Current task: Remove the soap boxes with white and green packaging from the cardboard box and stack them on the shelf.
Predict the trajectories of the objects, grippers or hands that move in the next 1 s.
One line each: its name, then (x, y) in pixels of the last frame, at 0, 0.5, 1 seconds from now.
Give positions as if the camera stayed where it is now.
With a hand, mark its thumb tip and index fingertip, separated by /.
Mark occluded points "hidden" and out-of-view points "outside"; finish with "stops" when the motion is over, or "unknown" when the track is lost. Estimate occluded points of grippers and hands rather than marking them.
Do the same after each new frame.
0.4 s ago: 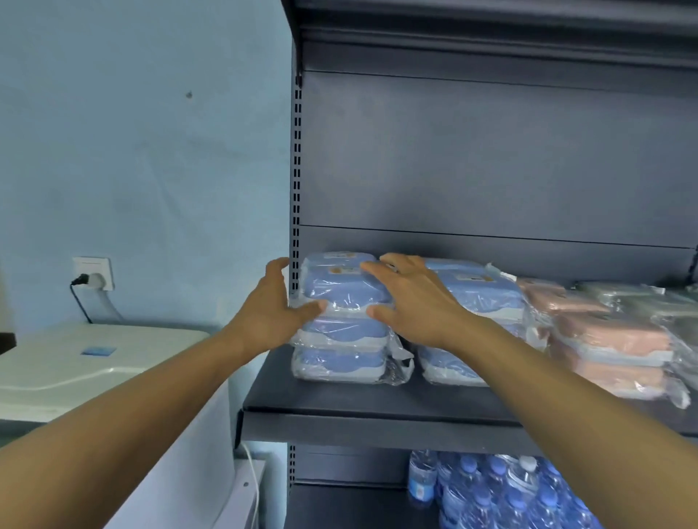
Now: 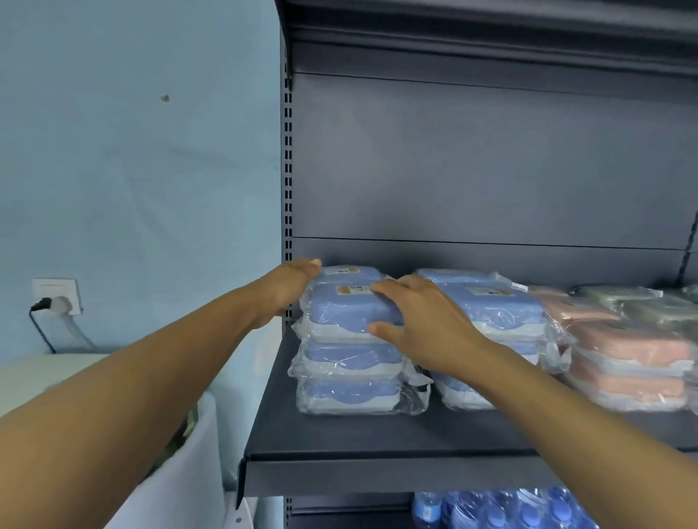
left hand: (319, 260)/(323, 266) (325, 259)/(329, 261) (341, 378)/(307, 333)
right hand: (365, 319)/(370, 283) (365, 310)/(370, 280) (369, 347)/(364, 282)

